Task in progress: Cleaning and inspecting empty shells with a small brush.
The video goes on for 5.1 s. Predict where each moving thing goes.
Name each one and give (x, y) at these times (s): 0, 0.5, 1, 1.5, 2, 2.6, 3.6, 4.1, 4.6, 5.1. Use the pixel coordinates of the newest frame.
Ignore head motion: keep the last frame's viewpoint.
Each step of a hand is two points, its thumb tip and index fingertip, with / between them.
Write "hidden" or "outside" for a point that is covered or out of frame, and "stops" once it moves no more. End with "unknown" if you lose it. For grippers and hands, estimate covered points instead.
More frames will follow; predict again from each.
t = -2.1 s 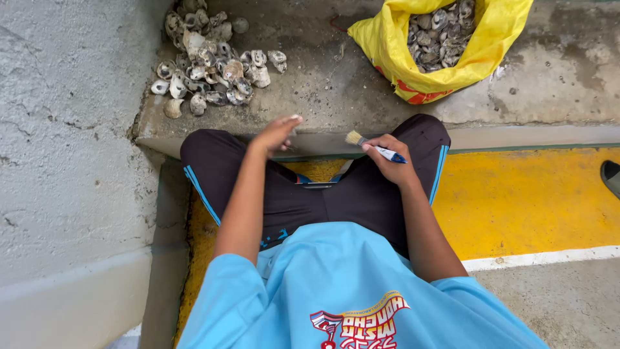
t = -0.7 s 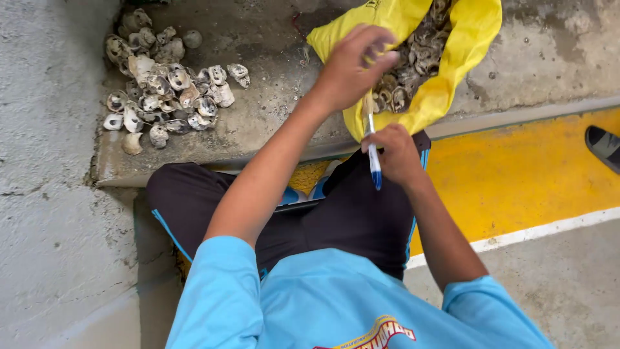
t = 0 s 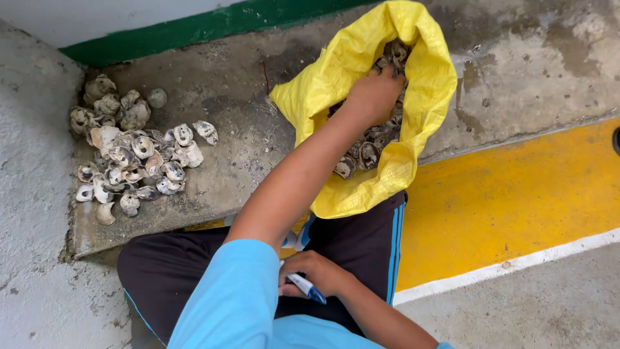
small paintbrush with white and blue handle: (294, 277) (298, 278) (295, 265) (329, 221) (309, 257) (296, 250) (298, 268) (307, 249) (304, 246) (304, 260)
whitish-grey oyster shell: hidden hidden (363, 117) (259, 167) (268, 247) (265, 243) (264, 248) (257, 244) (261, 247) (269, 251)
left hand: (384, 108)/(399, 82) (386, 102)/(394, 98) (367, 119)/(368, 111) (254, 179)/(254, 145) (277, 262)/(271, 228) (275, 258)/(269, 226) (272, 261)/(268, 227) (271, 257)/(263, 226) (271, 263)/(267, 230) (277, 268)/(276, 234)
right hand: (280, 295)/(281, 286) (284, 288)/(271, 268) (282, 279)/(286, 274) (328, 219)/(316, 206) (302, 258)/(296, 243) (288, 256)/(284, 242) (287, 268)/(279, 257) (294, 252)/(290, 241) (295, 252)/(290, 243) (291, 265)/(286, 255)

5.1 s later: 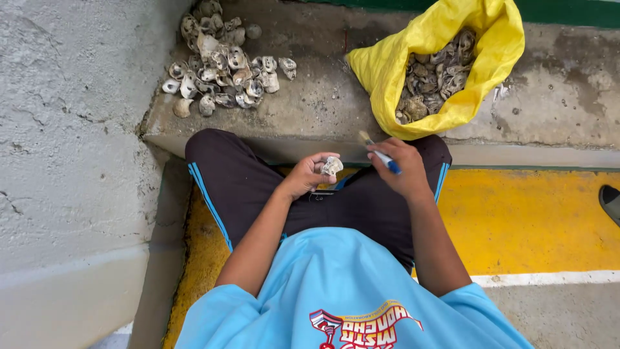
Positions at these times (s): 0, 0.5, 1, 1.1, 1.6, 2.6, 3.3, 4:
small paintbrush with white and blue handle: (380, 154) (379, 156) (372, 169) (383, 153) (372, 160) (377, 159) (376, 150) (369, 159)
whitish-grey oyster shell: (330, 167) (332, 168) (324, 167) (330, 166) (328, 163) (322, 156) (324, 158) (318, 161)
left hand: (335, 180)/(339, 156) (335, 182)/(339, 157) (334, 177)/(339, 157) (333, 178)/(339, 157) (332, 172)/(337, 154) (322, 158)/(332, 157) stops

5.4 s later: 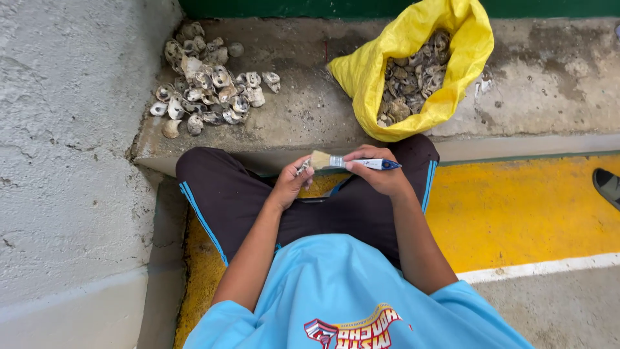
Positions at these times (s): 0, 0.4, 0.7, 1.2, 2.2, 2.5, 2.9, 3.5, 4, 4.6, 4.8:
small paintbrush with white and blue handle: (356, 163) (358, 157) (358, 154) (350, 157) (344, 164) (341, 160) (350, 154) (351, 156) (345, 152) (346, 152) (340, 161)
left hand: (312, 169)/(318, 156) (314, 172)/(320, 160) (312, 171)/(318, 159) (312, 168)/(317, 156) (308, 168)/(312, 154) (308, 165)/(310, 150) (307, 163)/(311, 150) (311, 171)/(306, 147) (314, 180)/(312, 155) stops
right hand: (347, 161)/(345, 155) (347, 164)/(346, 156) (346, 162)/(344, 156) (343, 162)/(340, 156) (340, 164)/(337, 159) (337, 164)/(335, 158) (341, 157)/(339, 152) (341, 155)/(341, 150) (335, 156)/(336, 151) stops

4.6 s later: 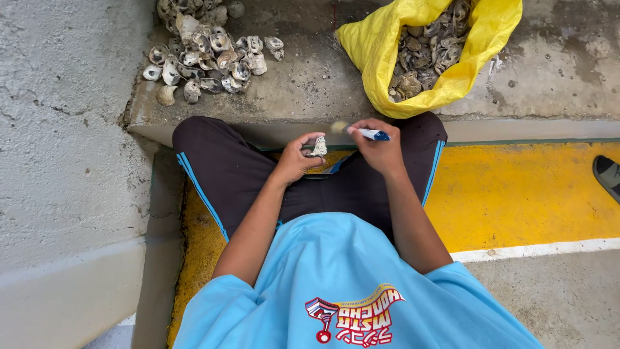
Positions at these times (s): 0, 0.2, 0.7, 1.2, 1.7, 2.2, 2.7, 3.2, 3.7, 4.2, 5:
small paintbrush with white and blue handle: (361, 132) (354, 142) (367, 131) (360, 132) (355, 143) (367, 135) (366, 130) (360, 139) (370, 133) (358, 147) (348, 147)
left hand: (324, 162)/(325, 135) (324, 161)/(326, 133) (324, 160)/(324, 133) (323, 163)/(326, 137) (324, 162)/(326, 134) (324, 162)/(325, 134) (325, 166)/(328, 138) (326, 164)/(329, 136) (330, 164)/(329, 137) (318, 148)/(318, 127) (324, 150)/(320, 146)
right hand: (349, 135)/(350, 133) (347, 138)/(347, 137) (354, 128)/(359, 129) (347, 135)/(354, 133) (346, 143)/(351, 139) (353, 136)/(358, 132) (352, 140)/(356, 134) (354, 142)/(357, 138) (358, 132)/(365, 129) (346, 148)/(352, 144) (338, 148)/(346, 143)

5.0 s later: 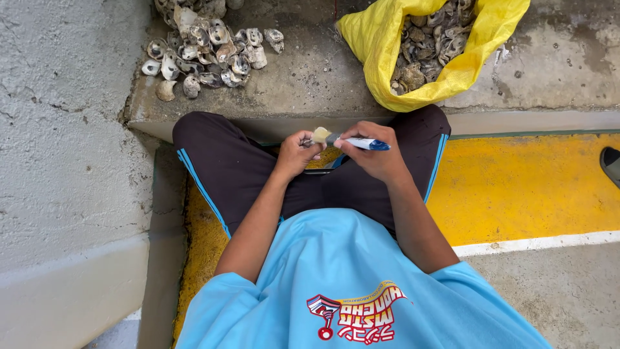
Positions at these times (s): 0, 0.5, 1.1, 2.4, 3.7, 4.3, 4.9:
small paintbrush with white and blue handle: (351, 141) (369, 124) (340, 135) (383, 121) (371, 124) (356, 132) (359, 128)
left hand: (325, 144)/(320, 139) (326, 150)/(311, 146) (331, 154)/(316, 144) (319, 148)/(311, 121) (318, 138)/(309, 140) (307, 129)/(307, 142) (309, 129)/(306, 140)
right hand: (340, 141)/(348, 136) (354, 125)/(361, 123) (331, 145)/(332, 137) (361, 121)/(364, 109) (368, 117)/(363, 119) (350, 128)/(349, 129) (354, 125)/(354, 126)

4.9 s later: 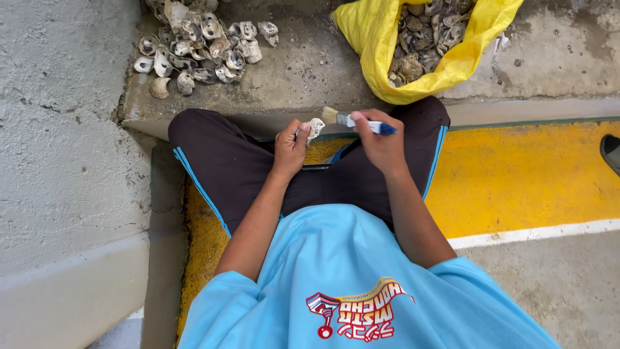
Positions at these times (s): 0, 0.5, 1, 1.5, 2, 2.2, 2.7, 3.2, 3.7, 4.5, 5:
small paintbrush with white and blue handle: (358, 123) (351, 129) (375, 117) (365, 119) (355, 99) (362, 98) (340, 118) (375, 118) (382, 110) (366, 126) (352, 139)
left hand: (308, 125)/(305, 136) (309, 126)/(304, 137) (312, 130)/(313, 135) (310, 132)/(307, 128) (320, 134)/(326, 121) (321, 133)/(327, 121) (317, 132)/(323, 121) (316, 130)/(321, 118) (311, 130)/(316, 118) (317, 135)/(313, 119) (314, 140)/(312, 121)
right hand: (353, 120)/(353, 121) (353, 125)/(353, 126) (364, 115)/(368, 114) (395, 157)/(366, 117) (347, 128)/(354, 110) (350, 121)/(348, 102) (331, 123)/(334, 114) (338, 123)/(339, 114) (345, 118)/(347, 107) (371, 146)/(372, 142) (362, 140)/(363, 145)

